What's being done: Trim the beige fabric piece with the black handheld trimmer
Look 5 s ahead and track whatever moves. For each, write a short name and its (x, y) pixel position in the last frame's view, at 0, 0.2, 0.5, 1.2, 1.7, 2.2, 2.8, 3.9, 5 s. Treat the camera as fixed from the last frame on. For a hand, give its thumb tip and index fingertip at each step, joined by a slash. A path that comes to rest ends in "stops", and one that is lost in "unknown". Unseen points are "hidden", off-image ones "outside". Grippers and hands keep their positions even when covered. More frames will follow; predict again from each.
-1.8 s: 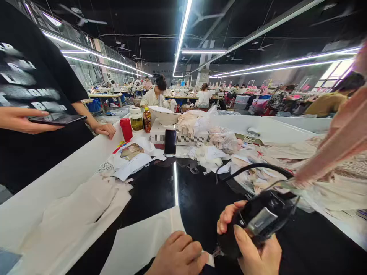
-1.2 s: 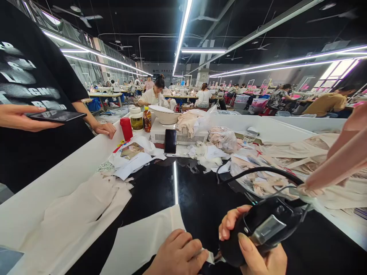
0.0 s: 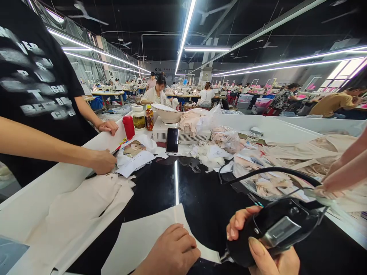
black handheld trimmer: (275, 229) (275, 229) (273, 228) (259, 224) (262, 222) (271, 227) (272, 228) (259, 211) (243, 214)
beige fabric piece: (152, 238) (152, 238) (151, 239) (155, 246) (154, 241) (157, 240) (156, 238) (179, 252) outside
left hand: (279, 250)/(279, 256) (278, 251)/(280, 256) (278, 254)/(280, 257) (287, 259)/(287, 263) (282, 257)/(282, 261) (284, 254)/(283, 258) (283, 253)/(282, 256) (259, 248)/(262, 258) (283, 270)/(289, 238)
right hand: (331, 231)/(330, 216) (328, 230)/(328, 215) (332, 228)/(330, 213) (321, 222)/(322, 209) (323, 220)/(327, 208) (327, 224)/(328, 211) (328, 225)/(328, 212) (324, 208)/(328, 198) (310, 209)/(316, 197)

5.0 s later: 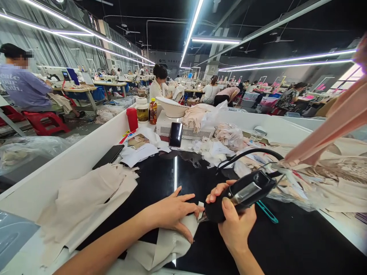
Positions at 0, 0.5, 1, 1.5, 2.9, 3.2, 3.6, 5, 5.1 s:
black handheld trimmer: (241, 195) (232, 197) (236, 196) (241, 194) (252, 200) (247, 196) (252, 197) (278, 199) (280, 201)
beige fabric piece: (167, 243) (155, 253) (154, 255) (155, 249) (158, 250) (150, 251) (150, 246) (145, 248) (145, 246)
left hand: (274, 245)/(281, 220) (275, 243)/(287, 215) (274, 243)/(286, 216) (272, 242)/(271, 223) (274, 242)/(275, 225) (274, 241)/(278, 224) (273, 240)/(282, 224) (275, 244)/(291, 215) (275, 245)/(291, 215)
right hand: (301, 193)/(308, 184) (293, 194)/(300, 183) (293, 197)/(297, 184) (306, 188)/(314, 179) (305, 196)/(313, 184) (304, 193)/(312, 184) (303, 199)/(310, 188) (308, 207)/(315, 191) (309, 209)/(316, 191)

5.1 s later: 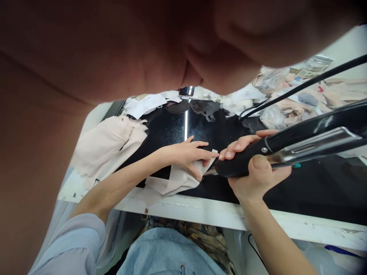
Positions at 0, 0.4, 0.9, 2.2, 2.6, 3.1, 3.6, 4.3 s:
black handheld trimmer: (292, 145) (279, 142) (249, 131) (269, 103) (272, 104) (257, 135) (271, 138) (283, 122)
beige fabric piece: (178, 180) (175, 176) (191, 160) (183, 146) (182, 150) (176, 173) (176, 178) (172, 171)
left hand: (282, 180)/(300, 159) (278, 181)/(295, 163) (272, 181)/(287, 165) (274, 153)/(276, 152) (270, 147)/(271, 149) (273, 151)/(273, 155) stops
right hand: (330, 150)/(341, 133) (323, 156)/(335, 138) (317, 154)/(326, 137) (319, 149)/(333, 133) (328, 144)/(340, 129) (323, 147)/(337, 129) (330, 146)/(345, 127) (331, 141)/(349, 124)

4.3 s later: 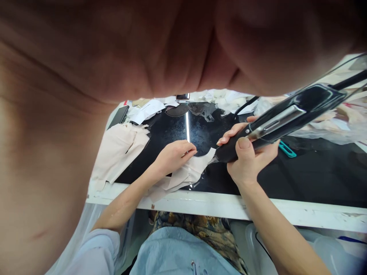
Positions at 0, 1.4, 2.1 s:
black handheld trimmer: (276, 122) (249, 128) (280, 150)
beige fabric piece: (182, 174) (194, 174) (197, 182)
left hand: (275, 150)/(275, 153) (267, 168)/(268, 172) (267, 165)/(270, 164)
right hand: (318, 135)/(333, 120) (310, 126)/(324, 115) (326, 145)/(339, 131)

